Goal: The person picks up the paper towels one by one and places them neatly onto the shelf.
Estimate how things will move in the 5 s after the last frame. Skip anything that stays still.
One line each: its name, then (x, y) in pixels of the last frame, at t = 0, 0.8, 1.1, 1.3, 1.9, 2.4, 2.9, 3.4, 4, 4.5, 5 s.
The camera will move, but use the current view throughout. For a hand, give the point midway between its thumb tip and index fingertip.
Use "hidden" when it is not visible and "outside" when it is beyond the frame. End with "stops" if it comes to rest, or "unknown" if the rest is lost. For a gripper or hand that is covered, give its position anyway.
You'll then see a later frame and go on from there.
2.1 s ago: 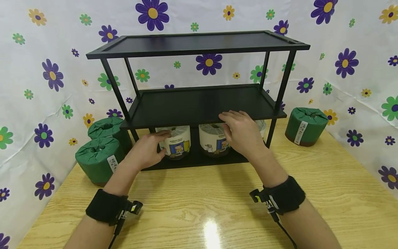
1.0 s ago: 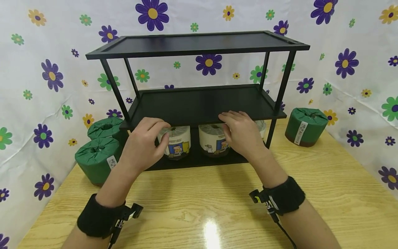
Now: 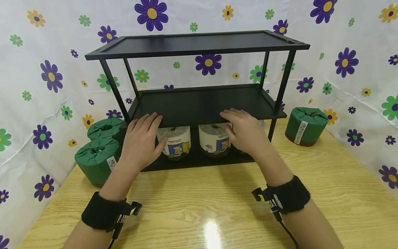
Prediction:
green-wrapped paper roll: (306, 127) (306, 127) (306, 127) (304, 126) (303, 126) (299, 126) (314, 100) (332, 86) (301, 95) (275, 95) (272, 95)
right hand: (216, 119) (290, 95) (288, 112) (284, 121) (290, 125) (292, 119) (306, 101) (327, 90) (302, 99) (276, 105) (276, 104)

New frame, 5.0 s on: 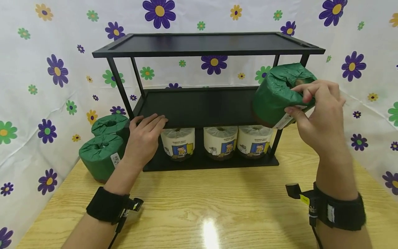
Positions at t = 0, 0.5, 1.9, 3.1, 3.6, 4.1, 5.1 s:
green-wrapped paper roll: (284, 95) (287, 93) (265, 94) stops
left hand: (161, 123) (164, 130) (170, 132) stops
right hand: (283, 105) (286, 104) (264, 93) (271, 91) (268, 91) (273, 89) (269, 91)

